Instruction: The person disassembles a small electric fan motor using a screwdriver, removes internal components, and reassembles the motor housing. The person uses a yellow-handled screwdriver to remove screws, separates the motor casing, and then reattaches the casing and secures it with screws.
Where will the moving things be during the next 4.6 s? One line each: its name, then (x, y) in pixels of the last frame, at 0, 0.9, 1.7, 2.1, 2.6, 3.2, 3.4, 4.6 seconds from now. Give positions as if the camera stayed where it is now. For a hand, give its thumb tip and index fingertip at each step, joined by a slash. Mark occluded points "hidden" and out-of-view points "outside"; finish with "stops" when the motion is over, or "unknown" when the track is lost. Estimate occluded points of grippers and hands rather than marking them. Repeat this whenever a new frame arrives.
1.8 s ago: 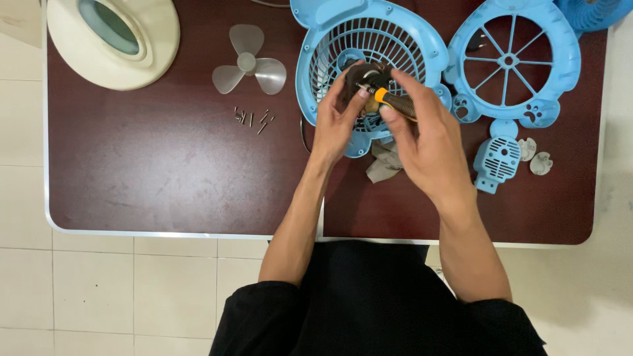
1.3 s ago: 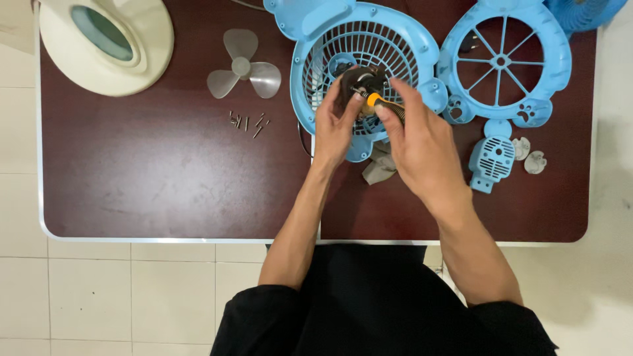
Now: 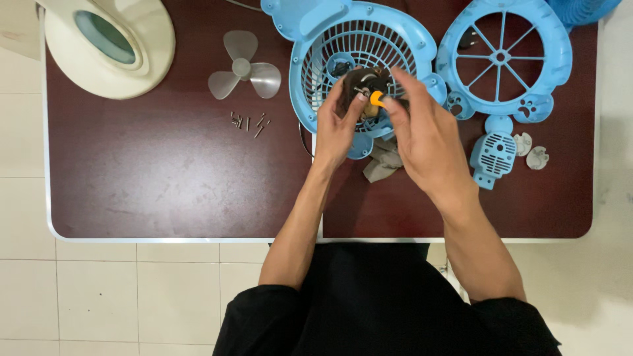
yellow and black screwdriver: (386, 101) (384, 100) (385, 104) (389, 106) (389, 108) (391, 104) (391, 113) (383, 108)
right hand: (388, 106)/(398, 71) (378, 117)/(399, 61) (376, 119)/(404, 55) (380, 116)/(423, 47) (384, 120)/(421, 44) (394, 115)/(404, 72) (390, 124)/(394, 77) (384, 124)/(391, 99)

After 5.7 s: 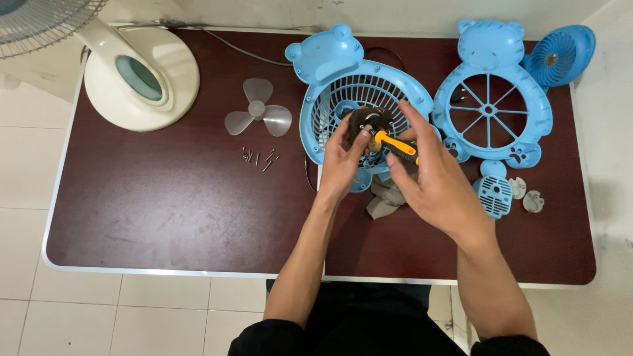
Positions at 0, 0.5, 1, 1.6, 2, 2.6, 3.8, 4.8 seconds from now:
yellow and black screwdriver: (395, 144) (396, 145) (403, 144) (460, 179) (439, 180) hidden hidden hidden
right hand: (388, 162)/(406, 105) (392, 156)/(395, 121) (397, 154)/(398, 131) (454, 183)/(463, 178) (436, 184)/(444, 178) (414, 144)/(422, 135) (388, 130)/(397, 124) (387, 137)/(388, 122)

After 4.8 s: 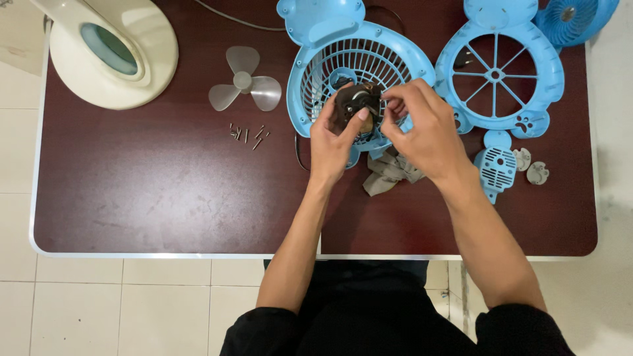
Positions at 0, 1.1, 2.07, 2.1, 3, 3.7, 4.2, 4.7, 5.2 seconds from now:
dark fan motor body with yellow coil: (358, 108) (357, 107) (357, 107) (357, 107) (363, 109) (366, 108) (367, 113) (367, 112) (369, 117)
left hand: (365, 111)/(353, 84) (366, 113)/(353, 84) (364, 112)/(353, 85) (366, 113)/(355, 85) (367, 111)/(364, 91) (369, 110)/(367, 92) (371, 111)/(371, 96) (369, 111)/(371, 97) (369, 115)/(373, 102)
right hand: (385, 112)/(386, 95) (382, 102)/(385, 112) (377, 98)/(386, 106) (377, 97)/(386, 106) (389, 106)/(391, 100) (380, 109)/(396, 95) (388, 105)/(391, 104) (380, 108)/(390, 97) (391, 109)/(388, 108)

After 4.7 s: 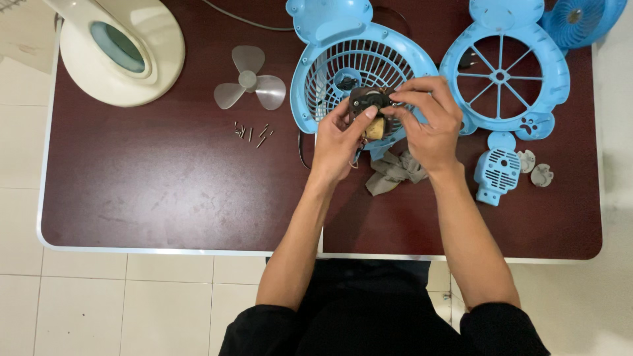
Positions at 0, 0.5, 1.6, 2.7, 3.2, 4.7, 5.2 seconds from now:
long silver motor screw: (356, 103) (358, 105) (357, 103) (363, 105) (367, 110) hidden hidden
left hand: (373, 110)/(375, 96) (373, 114)/(377, 101) (374, 112)/(373, 93) (370, 112)/(364, 85) stops
right hand: (384, 107)/(394, 96) (395, 108)/(392, 107) (382, 109)/(399, 92) (369, 115)/(376, 100) (366, 115)/(373, 104) (378, 110)/(374, 101) (372, 111)/(372, 103)

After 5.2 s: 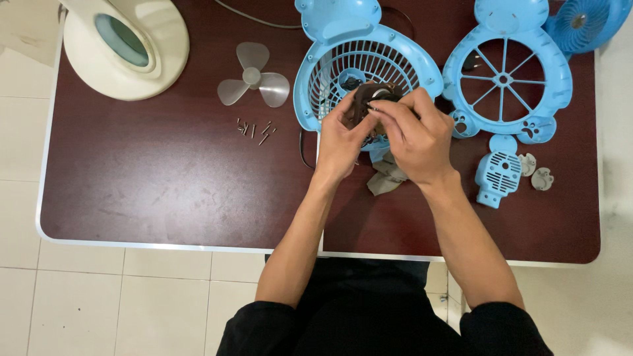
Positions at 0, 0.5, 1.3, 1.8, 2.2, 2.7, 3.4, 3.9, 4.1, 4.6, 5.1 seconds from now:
dark fan motor body with yellow coil: (373, 106) (374, 106) (372, 104) (375, 107) (371, 106) (373, 110) (372, 115) (370, 116) (370, 119) (369, 119) (360, 112)
metal rotor with shaft and end bracket: hidden hidden hidden hidden hidden (378, 102) (373, 107) (372, 108) (372, 110) (372, 112) (362, 103)
long silver motor screw: hidden (374, 108) (374, 107) (373, 108) (373, 108) (406, 99) (414, 100) (430, 104) hidden hidden hidden
left hand: (379, 114)/(375, 84) (378, 114)/(375, 87) (378, 114)/(371, 85) (380, 118)/(376, 89) (374, 116)/(372, 87) (378, 114)/(373, 89) (370, 115)/(372, 97) (369, 116)/(372, 100) (368, 118)/(371, 102) (365, 119)/(368, 98) (358, 111)/(361, 98)
right hand: (378, 111)/(378, 103) (367, 117)/(382, 100) (368, 120)/(387, 104) (381, 114)/(376, 106) (365, 115)/(381, 104) (403, 98)/(408, 101) (430, 93)/(413, 93) (448, 82)/(429, 90) (443, 86)/(435, 104) (426, 97)/(418, 110) (454, 87)/(444, 106)

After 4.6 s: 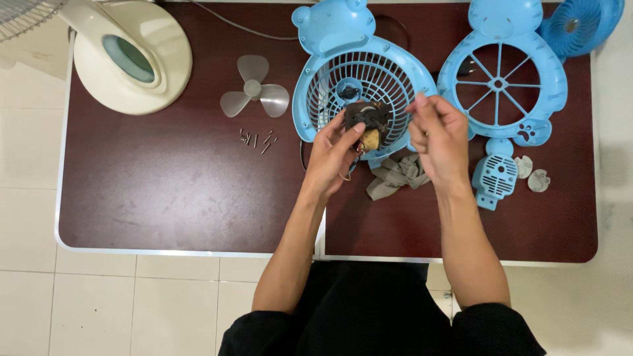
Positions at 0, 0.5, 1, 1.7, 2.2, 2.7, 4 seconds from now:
dark fan motor body with yellow coil: (366, 125) (357, 117) (362, 123) (363, 117) (359, 117) (361, 116) (355, 111)
metal rotor with shaft and end bracket: (369, 117) (359, 108) (372, 121) (376, 117) (376, 117) (380, 120) (386, 116)
left hand: (362, 125)/(365, 103) (355, 117)/(358, 102) (373, 137)/(361, 103) (367, 135)/(357, 101) (363, 135)/(354, 99) (367, 132)/(355, 97) (359, 128)/(348, 94)
right hand: (423, 102)/(414, 115) (452, 89)/(442, 109) (385, 118)/(383, 120) (359, 130)/(384, 101) (362, 138)/(381, 100) (370, 137)/(389, 108) (379, 116)/(380, 112)

